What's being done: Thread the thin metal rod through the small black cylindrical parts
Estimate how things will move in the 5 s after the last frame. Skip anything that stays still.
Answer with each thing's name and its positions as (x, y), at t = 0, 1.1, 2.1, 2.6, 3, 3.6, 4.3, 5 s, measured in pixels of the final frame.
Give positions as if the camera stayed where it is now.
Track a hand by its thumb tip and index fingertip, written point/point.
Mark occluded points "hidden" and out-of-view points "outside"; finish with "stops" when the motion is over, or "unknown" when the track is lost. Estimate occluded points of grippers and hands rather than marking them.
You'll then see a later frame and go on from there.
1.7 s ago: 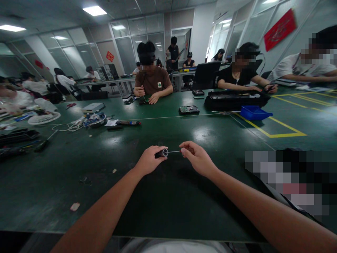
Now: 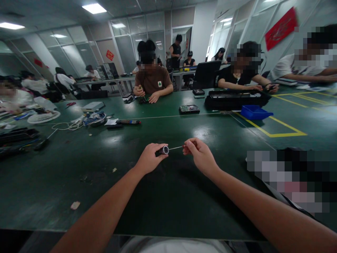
right hand: (186, 142)/(185, 144) (183, 148)/(179, 143) (187, 139)/(185, 143) (187, 140)/(185, 144) (186, 141)/(184, 144) (185, 144)/(182, 146) stops

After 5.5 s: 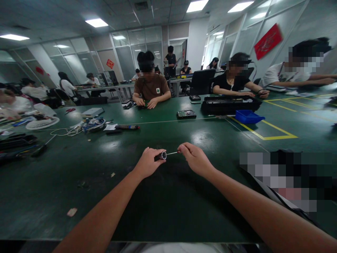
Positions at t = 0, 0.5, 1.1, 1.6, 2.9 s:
left hand: (165, 161)/(167, 151) (164, 156)/(166, 148) (164, 160)/(166, 151) (164, 161)/(166, 153) (171, 164)/(173, 162)
right hand: (181, 147)/(178, 151) (187, 139)/(185, 145) (184, 143)/(183, 146) (181, 148)/(180, 150) (184, 145)/(182, 147)

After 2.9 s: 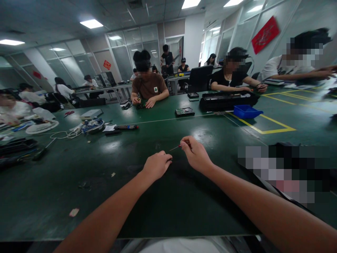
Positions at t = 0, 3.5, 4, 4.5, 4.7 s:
black cylindrical part with silver rim: hidden hidden hidden (42, 172) (79, 155)

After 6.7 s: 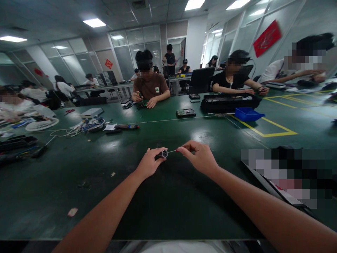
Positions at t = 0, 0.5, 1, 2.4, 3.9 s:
right hand: (179, 148)/(182, 152) (180, 149)/(176, 147) (181, 149)/(177, 144) (186, 141)/(184, 143) (182, 145)/(181, 147)

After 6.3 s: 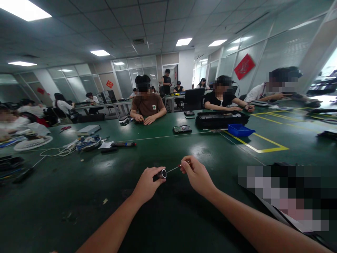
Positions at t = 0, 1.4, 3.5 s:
black cylindrical part with silver rim: (161, 174) (157, 170) (76, 173)
left hand: (163, 179)/(166, 168) (160, 175)/(160, 165) (78, 165)/(83, 164)

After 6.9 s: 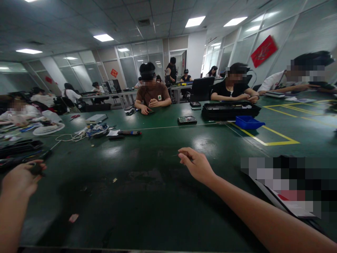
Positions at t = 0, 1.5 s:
black cylindrical part with silver rim: (36, 169) (165, 160)
left hand: (44, 163)/(46, 161) (168, 164)/(170, 155)

